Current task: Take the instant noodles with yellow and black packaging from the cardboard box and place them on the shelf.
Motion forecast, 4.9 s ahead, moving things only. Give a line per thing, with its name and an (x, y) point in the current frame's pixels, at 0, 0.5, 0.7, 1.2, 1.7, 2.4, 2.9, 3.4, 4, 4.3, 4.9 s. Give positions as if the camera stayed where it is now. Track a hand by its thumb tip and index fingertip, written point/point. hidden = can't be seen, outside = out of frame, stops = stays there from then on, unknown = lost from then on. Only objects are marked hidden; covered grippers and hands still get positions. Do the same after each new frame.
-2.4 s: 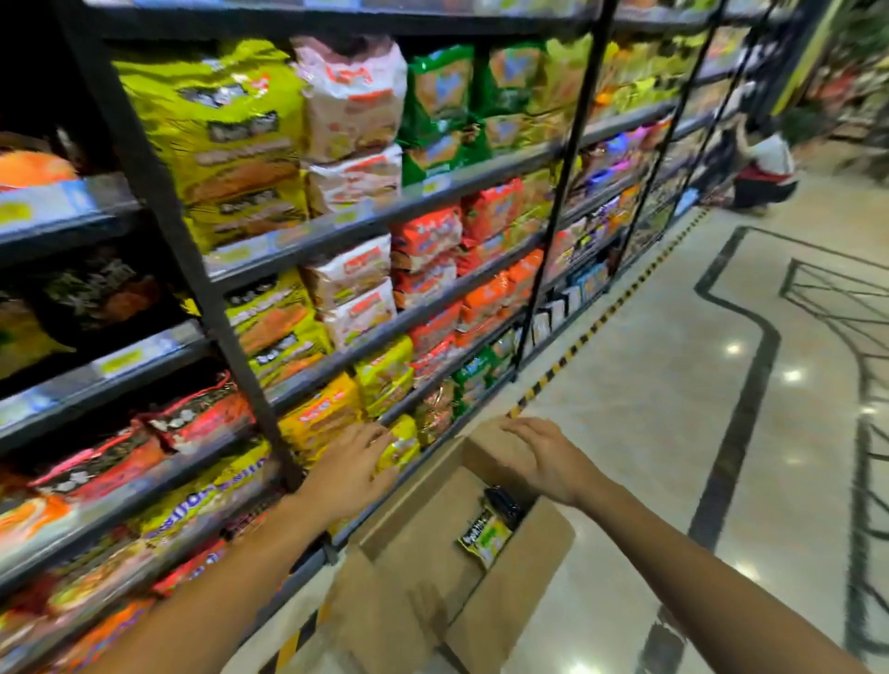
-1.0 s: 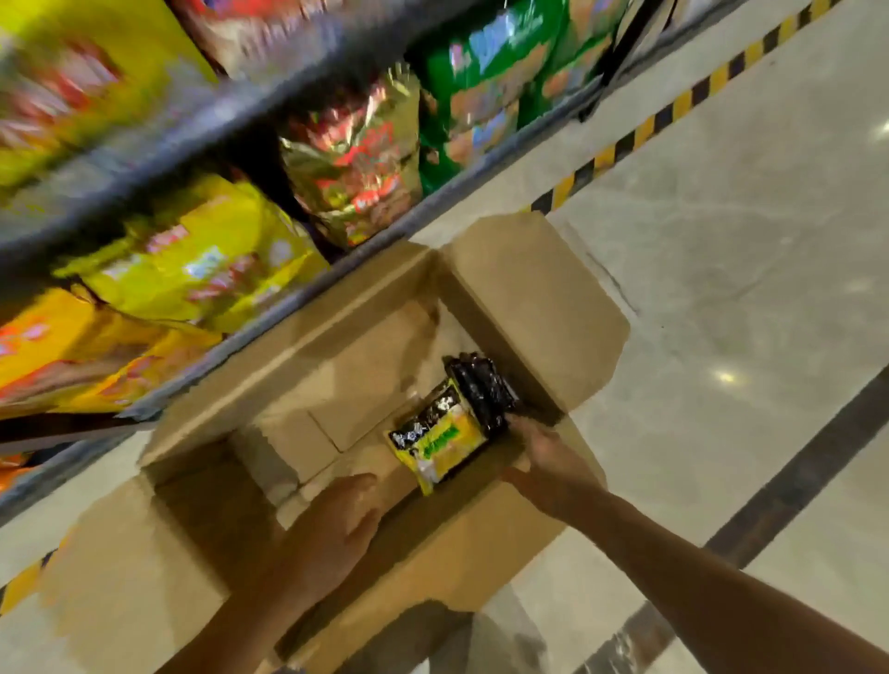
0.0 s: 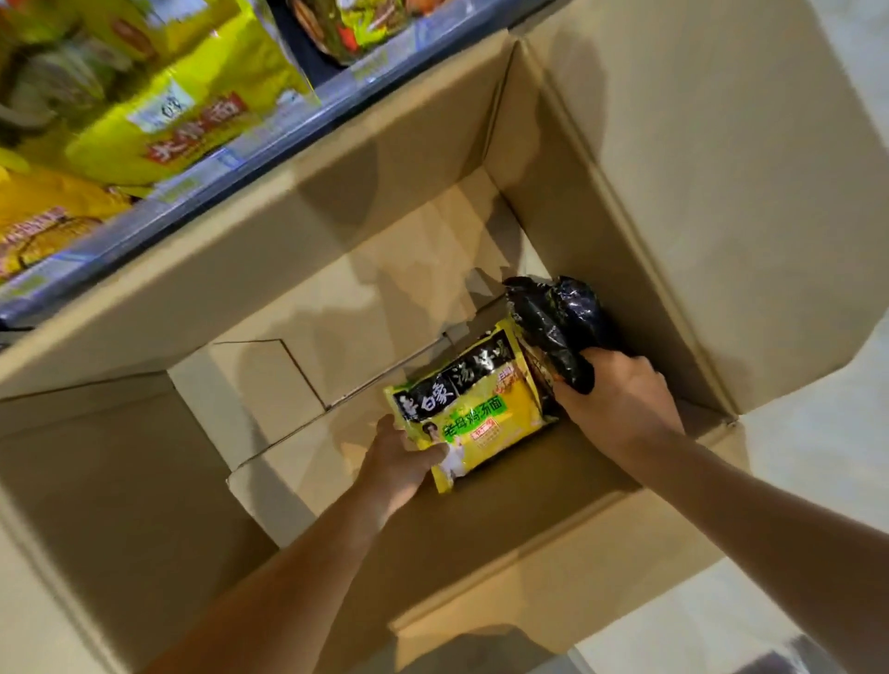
yellow and black noodle packet: (467, 406) (444, 398) (363, 389) hidden hidden hidden hidden hidden hidden hidden hidden
black and pink noodle packet: (549, 331) (561, 314) (562, 286) hidden hidden hidden hidden hidden hidden hidden hidden
left hand: (446, 445)/(406, 419) (441, 422)/(426, 420) (337, 416)/(331, 424) unknown
right hand: (557, 378)/(572, 375) (592, 340)/(607, 307) (626, 324)/(630, 278) unknown

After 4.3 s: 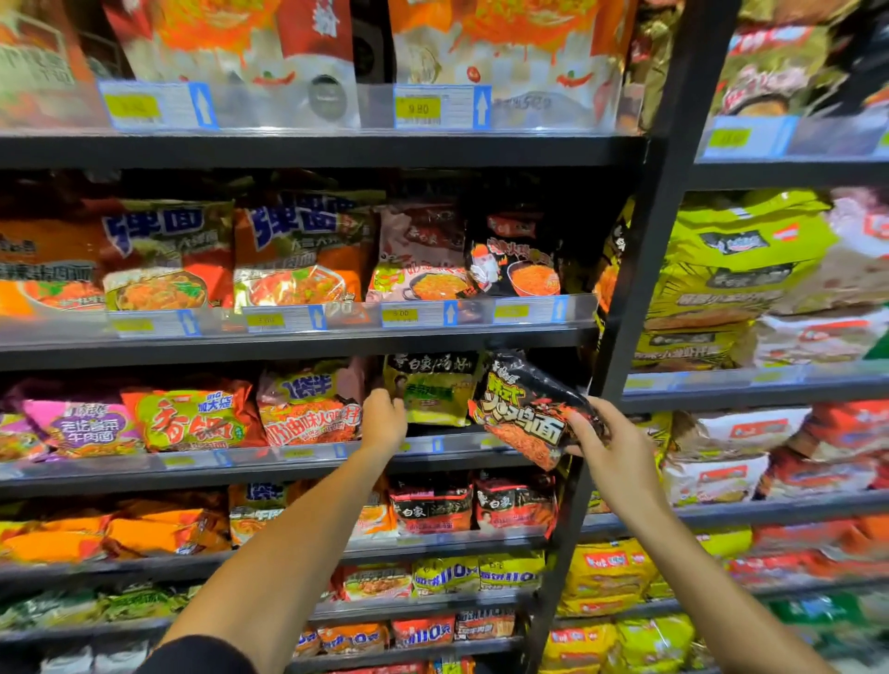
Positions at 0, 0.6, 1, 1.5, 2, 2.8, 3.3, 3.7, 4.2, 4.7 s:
black and pink noodle packet: (528, 409) (508, 391) (500, 385) stops
left hand: (392, 401)/(392, 412) (423, 424)/(396, 379) (458, 463)/(451, 422) (462, 460)/(449, 420) (472, 464)/(457, 420) outside/(582, 617) outside outside outside outside
right hand: (573, 416)/(571, 401) (542, 373)/(544, 367) (539, 385)/(539, 395) (536, 397)/(546, 383) (509, 461)/(534, 408) outside outside outside outside outside

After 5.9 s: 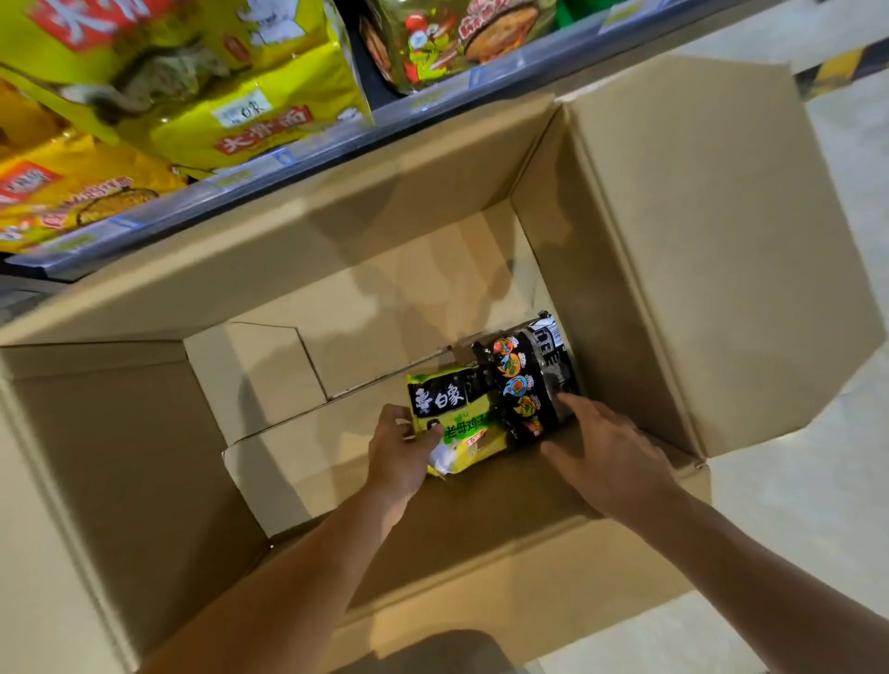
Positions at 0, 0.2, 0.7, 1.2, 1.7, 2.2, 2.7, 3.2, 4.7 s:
yellow and black noodle packet: (456, 418) (412, 415) (319, 407) (334, 412) (99, 484) hidden hidden hidden hidden
black and pink noodle packet: (528, 379) (518, 375) (524, 367) (539, 359) (507, 380) hidden hidden hidden hidden
left hand: (438, 429)/(420, 426) (395, 442)/(374, 428) (308, 436)/(283, 421) (324, 445)/(303, 430) (67, 544)/(31, 513) unknown
right hand: (543, 442)/(560, 391) (529, 435)/(563, 380) (465, 414)/(560, 385) (525, 422)/(574, 376) (545, 439)/(557, 411) unknown

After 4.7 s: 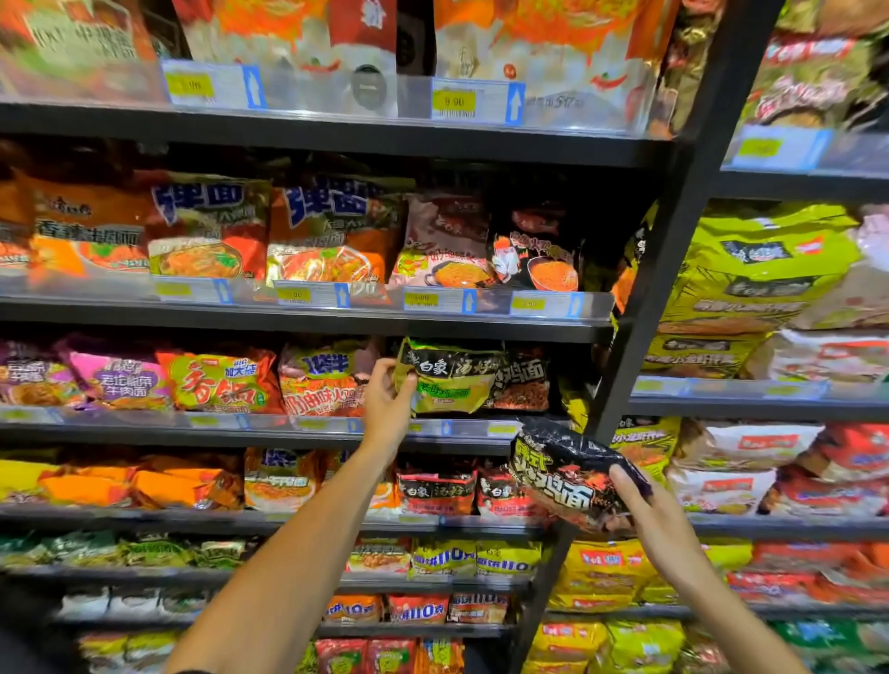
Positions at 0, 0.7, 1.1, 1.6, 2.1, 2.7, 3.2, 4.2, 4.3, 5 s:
yellow and black noodle packet: (449, 378) (437, 382) (426, 386) (430, 384) (427, 384) (426, 399) stops
black and pink noodle packet: (575, 477) (541, 423) (519, 389) stops
black noodle packet with cartoon chicken: (536, 254) (536, 254) (536, 254) (536, 254) (536, 254) (536, 254) (536, 254) (539, 254) (553, 246) (559, 251)
left hand: (412, 378)/(408, 374) (470, 457)/(477, 414) (463, 455)/(457, 404) (481, 453)/(489, 400) (460, 450)/(461, 400) (449, 445)/(446, 400) (440, 443)/(443, 401) (526, 305)/(516, 261) (535, 308)/(527, 270) (489, 291)/(473, 271)
right hand: (616, 469)/(598, 463) (581, 411)/(569, 429) (560, 355)/(553, 385) (537, 378)/(564, 385) (480, 444)/(486, 405) (481, 437)/(484, 411) (493, 432)/(486, 396) (535, 279)/(548, 255) (536, 284)/(549, 259) (512, 290)/(517, 273)

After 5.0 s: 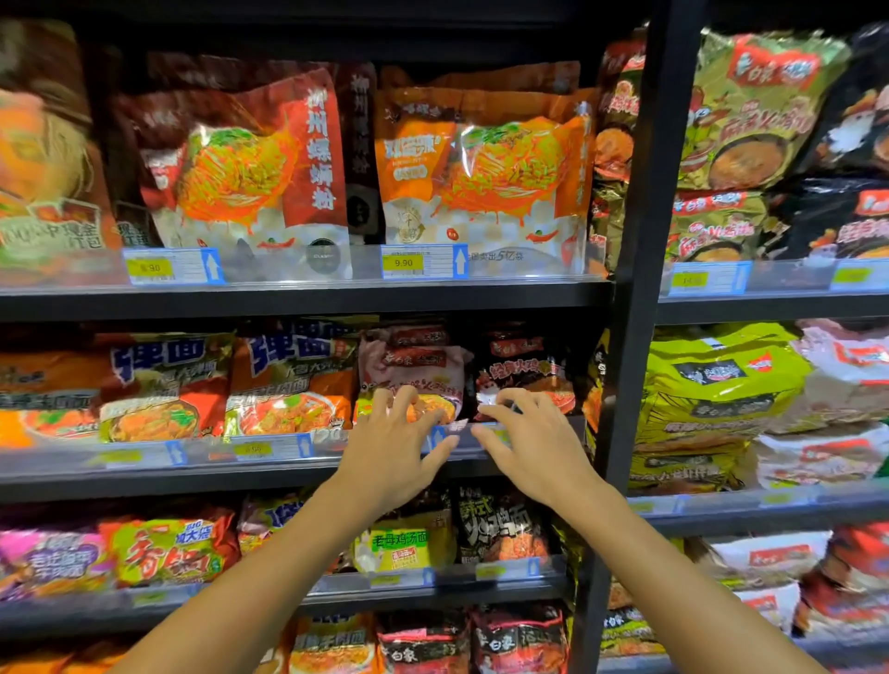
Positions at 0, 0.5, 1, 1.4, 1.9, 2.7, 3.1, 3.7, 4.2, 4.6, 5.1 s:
red and olive noodle packet with blue lettering: (164, 388) (164, 388) (164, 388) (164, 388) (164, 388) (170, 375) (158, 380) (174, 383) (186, 384) stops
left hand: (454, 436)/(438, 407) (438, 438)/(421, 401) (430, 441)/(421, 403) (269, 458)/(272, 418) (122, 438)/(151, 401) (171, 417)/(182, 367) (155, 446)/(178, 425) (165, 453)/(178, 425) outside outside outside
right hand: (478, 428)/(483, 405) (433, 421)/(439, 407) (476, 425)/(487, 411) (392, 468)/(396, 423) (234, 435)/(243, 388) (209, 436)/(239, 402) (201, 444)/(245, 423) (209, 444)/(256, 430) (39, 476)/(84, 432) outside outside

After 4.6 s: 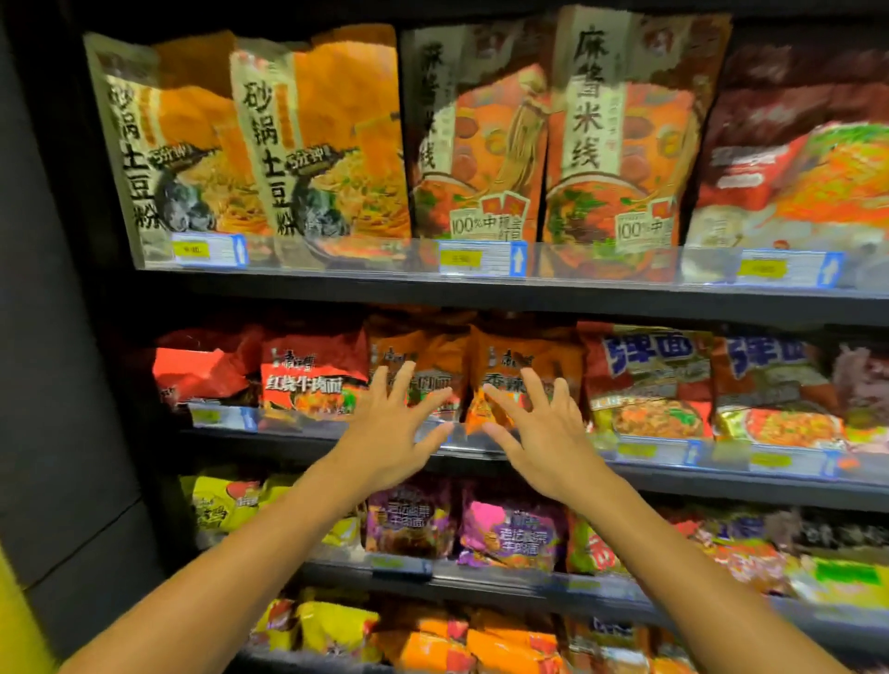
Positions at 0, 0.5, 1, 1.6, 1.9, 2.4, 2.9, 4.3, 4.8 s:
red beef noodle packet: (206, 370) (206, 370) (206, 370) (206, 370) (206, 370) (200, 351) (202, 359) (196, 364) (196, 364)
left hand: (452, 425)/(446, 386) (419, 417)/(410, 373) (340, 405)/(346, 371) (277, 421)/(286, 382) (215, 424)/(193, 379) (230, 385)/(224, 348) (252, 389)/(231, 353) (259, 408)/(248, 348) (379, 457)/(384, 396)
right hand: (487, 424)/(489, 384) (431, 412)/(433, 383) (369, 413)/(371, 372) (313, 411)/(321, 381) (243, 428)/(235, 393) (228, 414)/(234, 377) (270, 410)/(273, 364) (331, 427)/(329, 383) (461, 462)/(468, 408)

